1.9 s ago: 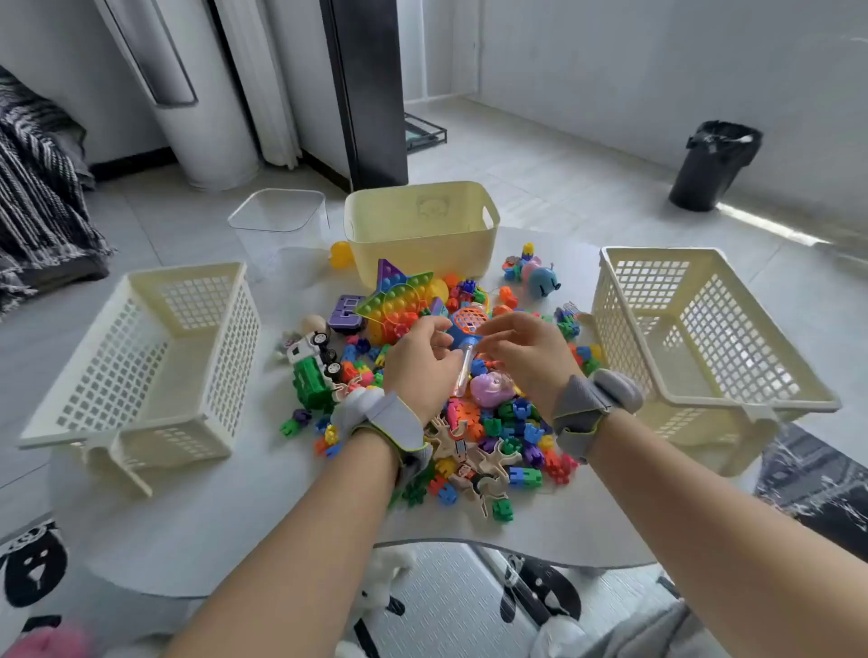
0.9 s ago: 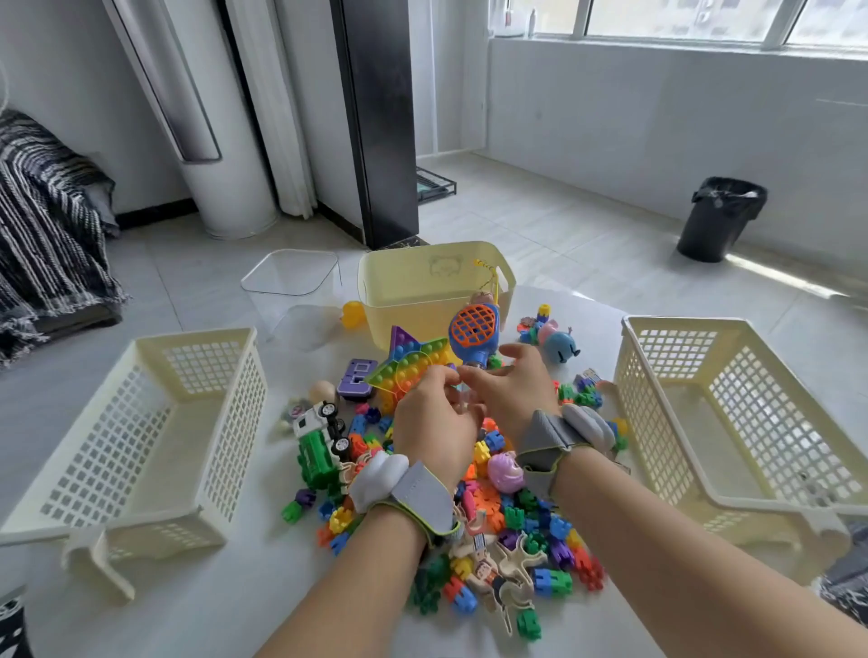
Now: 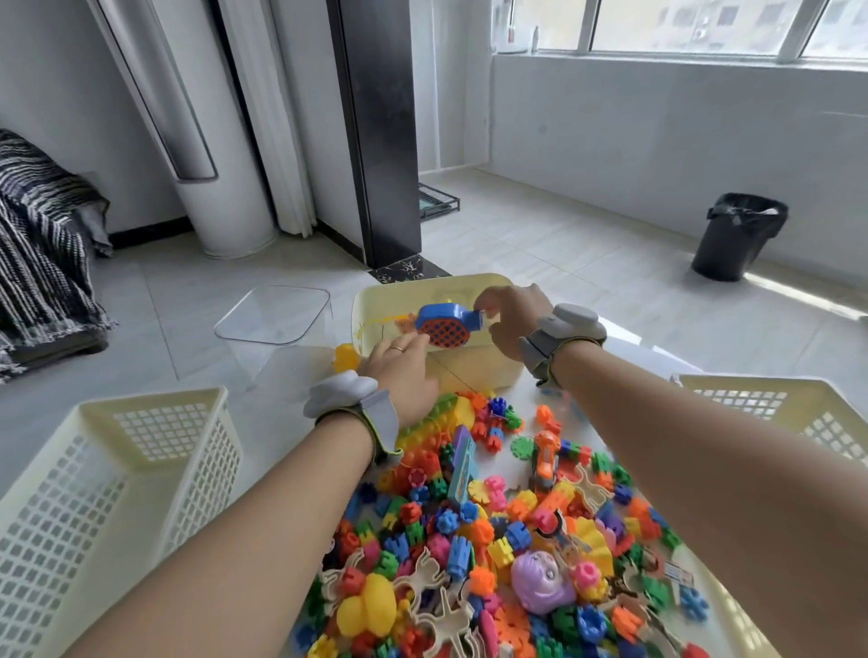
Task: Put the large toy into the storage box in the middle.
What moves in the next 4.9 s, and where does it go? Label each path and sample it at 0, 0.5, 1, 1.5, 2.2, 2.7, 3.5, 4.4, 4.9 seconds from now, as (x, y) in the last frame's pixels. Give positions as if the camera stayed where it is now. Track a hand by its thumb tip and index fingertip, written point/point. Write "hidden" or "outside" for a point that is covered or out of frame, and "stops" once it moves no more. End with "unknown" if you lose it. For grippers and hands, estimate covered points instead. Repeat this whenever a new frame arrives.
blue and orange toy wand: (446, 326) hidden hidden hidden hidden hidden hidden (439, 364) hidden
small orange block: (406, 323) (436, 354) (431, 351) (428, 353) hidden hidden (448, 363) hidden hidden
left hand: (432, 372)/(423, 327) (408, 369)/(422, 359) (415, 347)/(417, 346) (415, 342)/(414, 344) (413, 351)/(432, 355) (416, 357)/(435, 341) (443, 357)/(441, 357) (408, 309)/(412, 318) (386, 341)/(401, 341)
right hand: (504, 324)/(474, 307) (491, 335)/(460, 337) (437, 374)/(436, 349) (443, 360)/(440, 365) (430, 375)/(425, 350) (417, 366)/(420, 357) (480, 381)/(454, 369) (442, 314)/(432, 330) (438, 345)/(414, 349)

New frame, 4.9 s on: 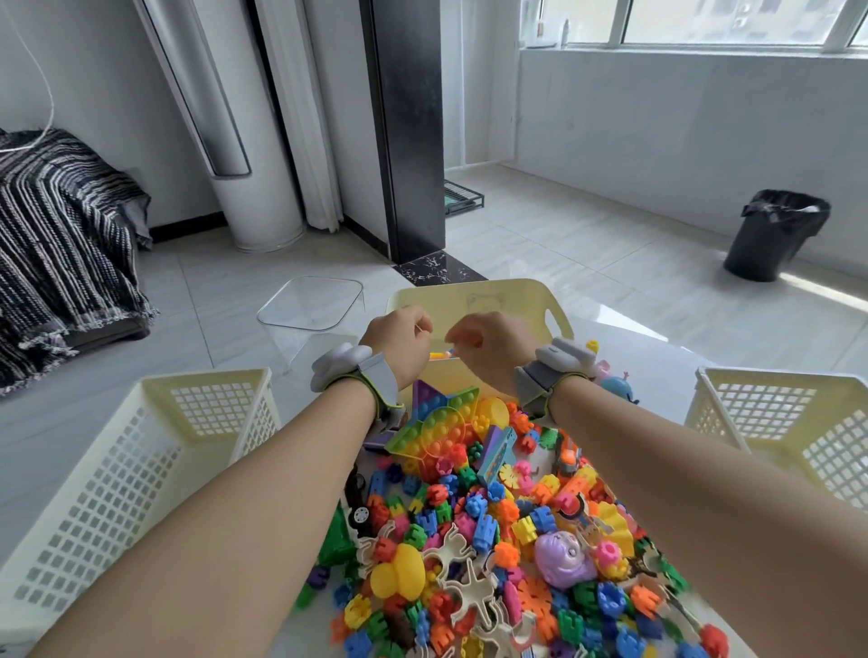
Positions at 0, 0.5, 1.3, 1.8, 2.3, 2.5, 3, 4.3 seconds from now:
rainbow star pop-it toy: (437, 426) (432, 414) (459, 344) (457, 326) (467, 332) stops
purple toy car: (380, 437) (380, 437) (380, 437) (380, 437) (380, 437) (380, 437) (362, 436) (471, 303)
green and white toy truck: (345, 522) (345, 522) (345, 522) (345, 522) (345, 522) (345, 522) (346, 526) (436, 305)
left hand: (418, 330)/(432, 330) (409, 349)/(412, 370) (409, 344)/(429, 321) (390, 362)/(403, 358) (366, 413)/(371, 392) (356, 431)/(360, 405) (359, 469)/(332, 444) (440, 296)/(416, 257)
right hand: (468, 334)/(444, 338) (433, 396)/(424, 380) (494, 342)/(472, 344) (470, 344)/(471, 351) (401, 386)/(383, 375) (383, 431)/(368, 396) (385, 452)/(385, 425) (472, 321)/(482, 285)

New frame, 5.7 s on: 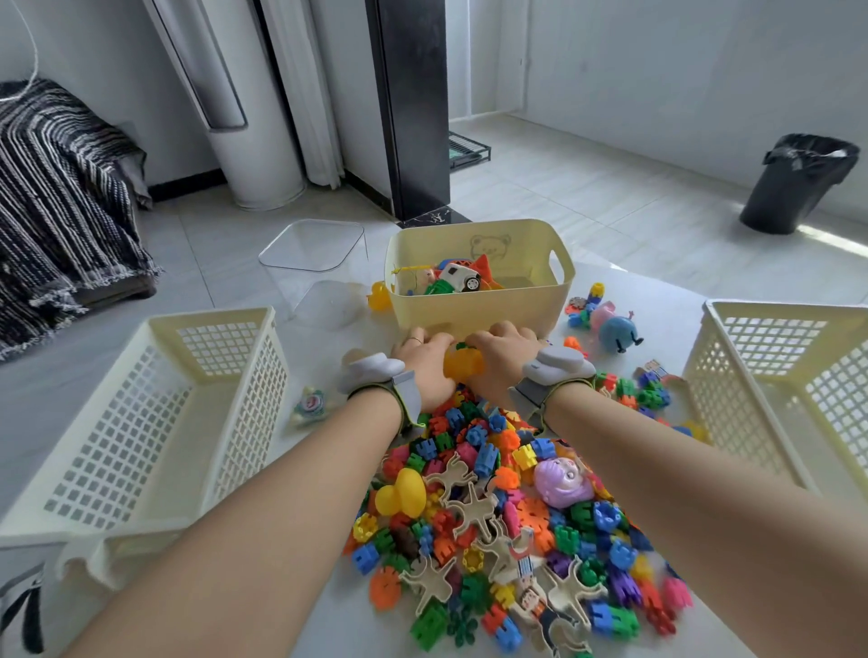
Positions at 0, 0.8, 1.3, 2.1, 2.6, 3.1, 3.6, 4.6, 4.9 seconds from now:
bunch of yellow plastic toys: (464, 364) (456, 364) (469, 310) (497, 284) (529, 273) stops
yellow plastic duck: (401, 494) (401, 494) (401, 494) (401, 494) (401, 494) (401, 494) (408, 460) (418, 403) (420, 377)
left hand: (448, 377)/(451, 338) (436, 373)/(449, 342) (448, 318)/(453, 284) (438, 275)/(457, 242) (429, 320)/(448, 307) (434, 392)/(447, 383) (424, 480)/(419, 447) (403, 427)/(408, 368) (358, 376)/(366, 334)
right hand: (476, 377)/(468, 343) (483, 369)/(461, 349) (494, 309)/(484, 292) (528, 275)/(509, 259) (500, 337)/(475, 338) (477, 408)/(445, 387) (453, 464)/(436, 446) (411, 424)/(403, 363) (409, 387)/(402, 348)

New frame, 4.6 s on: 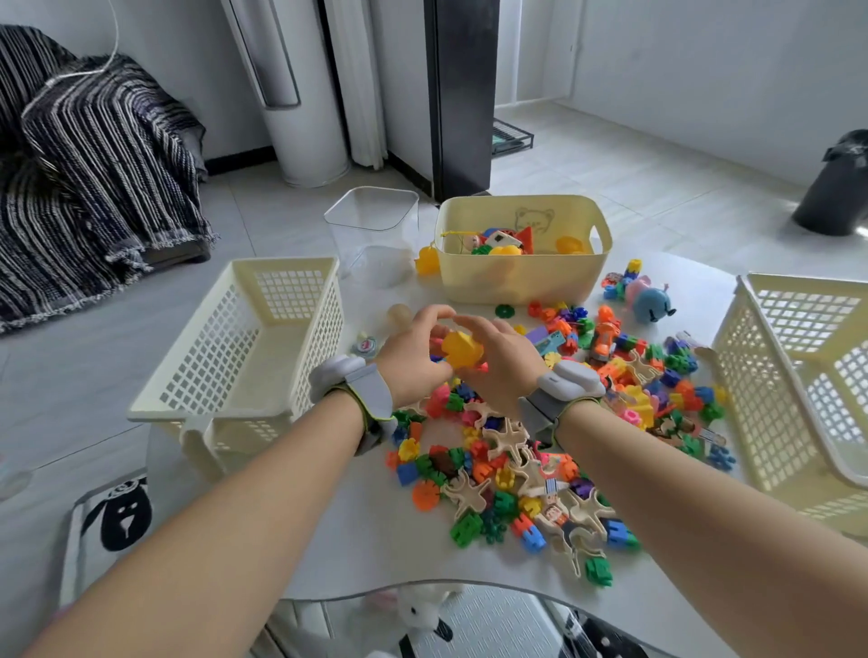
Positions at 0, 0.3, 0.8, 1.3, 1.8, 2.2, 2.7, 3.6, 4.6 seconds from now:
yellow plastic duck: (461, 349) (462, 330) (470, 311) (511, 241) (529, 250) (542, 256) stops
beige wooden egg: (399, 316) (404, 304) (412, 283) (461, 197) hidden hidden hidden hidden hidden
yellow plastic duck: (427, 261) (427, 261) (427, 261) hidden hidden hidden hidden (438, 273) (448, 214)
left hand: (449, 364)/(456, 315) (408, 324)/(416, 288) (430, 309)/(440, 298) (485, 223)/(492, 209) (472, 234)/(476, 205) (425, 245)/(433, 222) (428, 269)/(424, 247) (433, 283)/(421, 266) (441, 219)/(431, 189)
right hand: (456, 363)/(451, 311) (454, 334)/(448, 301) (466, 314)/(458, 284) (511, 242)/(508, 211) (519, 237)/(513, 212) (458, 261)/(459, 242) (450, 252)/(446, 251) (462, 257)/(456, 268) (456, 289)/(450, 293)

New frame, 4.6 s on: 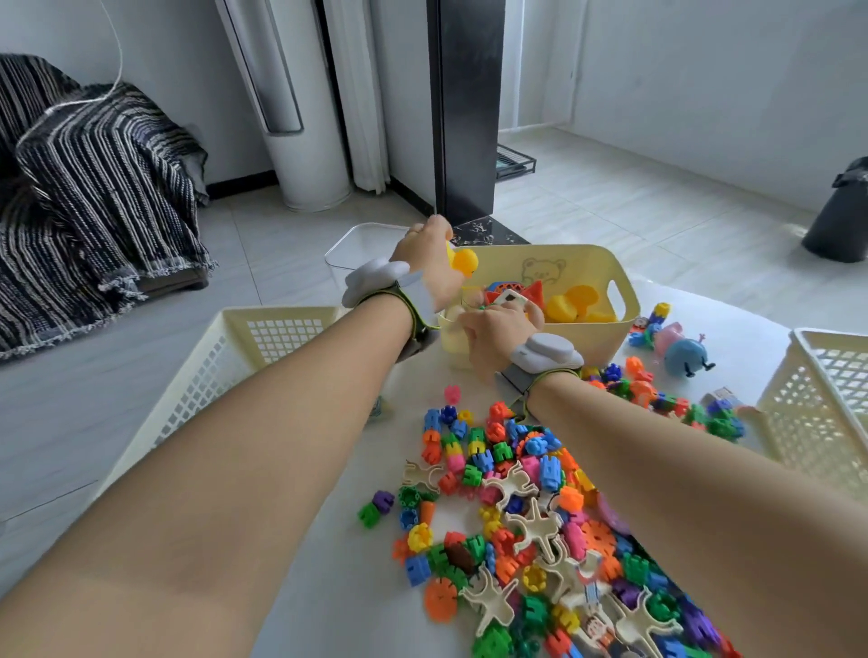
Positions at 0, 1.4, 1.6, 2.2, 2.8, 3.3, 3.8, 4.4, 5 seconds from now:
pink and blue pig figure: (681, 351) hidden hidden (656, 324) (609, 270) (556, 303) stops
teal and purple flat toy: (557, 408) (557, 408) (557, 408) (557, 408) (557, 408) (557, 408) (557, 408) (569, 399) (538, 287)
orange toy figure: (647, 403) (647, 403) (647, 403) (647, 403) (647, 403) (647, 403) (638, 406) (628, 409) (615, 303)
left hand: (455, 266)/(443, 232) (634, 371)/(643, 349) (623, 373)/(632, 353) (611, 363)/(623, 345) (565, 330)/(576, 310) (552, 348)/(567, 332) (562, 402)/(563, 368) (552, 413)/(548, 392) (530, 299)/(530, 275)
right hand: (472, 343)/(464, 346) (647, 362)/(663, 323) (654, 348)/(670, 327) (640, 353)/(640, 331) (608, 293)/(613, 258) (664, 322)/(619, 301) (659, 401)/(611, 370) (624, 400)/(610, 387) (611, 308)/(612, 288)

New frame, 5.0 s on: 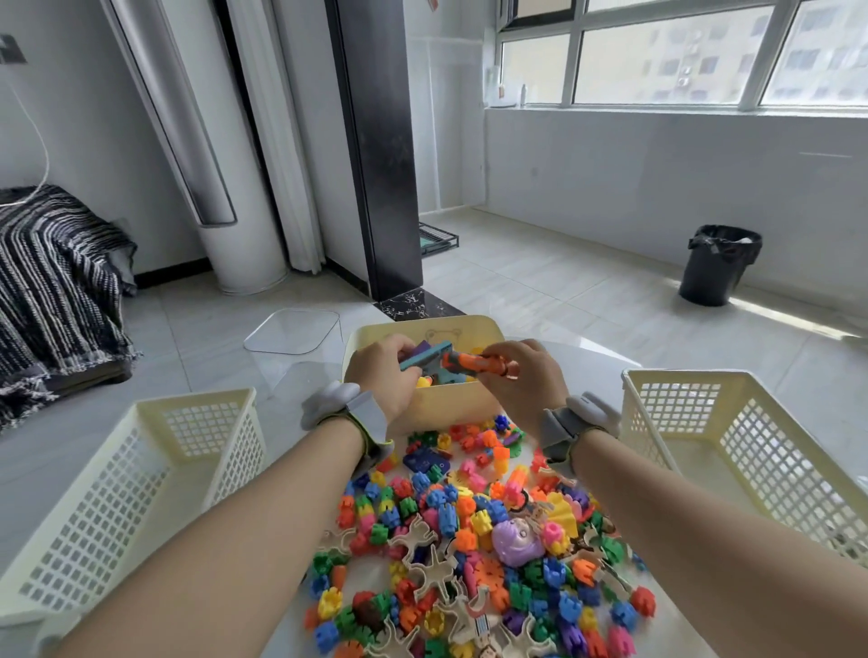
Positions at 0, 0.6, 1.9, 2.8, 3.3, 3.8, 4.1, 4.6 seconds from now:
orange toy figure: (481, 364) (453, 371) hidden hidden hidden hidden hidden hidden
purple-haired doll in yellow dress: (532, 536) (532, 536) (528, 523) (476, 450) (469, 346) (470, 365) stops
left hand: (416, 366)/(416, 346) (397, 366)/(410, 341) (513, 532)/(512, 485) (461, 469)/(462, 428) (428, 412)/(429, 367) (420, 415)/(432, 397) (419, 433)/(436, 415) (464, 494)/(459, 454)
right hand: (480, 368)/(481, 351) (489, 361)/(470, 342) (536, 523)/(520, 484) (504, 461)/(492, 411) (469, 366)/(502, 361) (491, 373)/(479, 367) (487, 401)/(466, 380) (481, 473)/(496, 443)

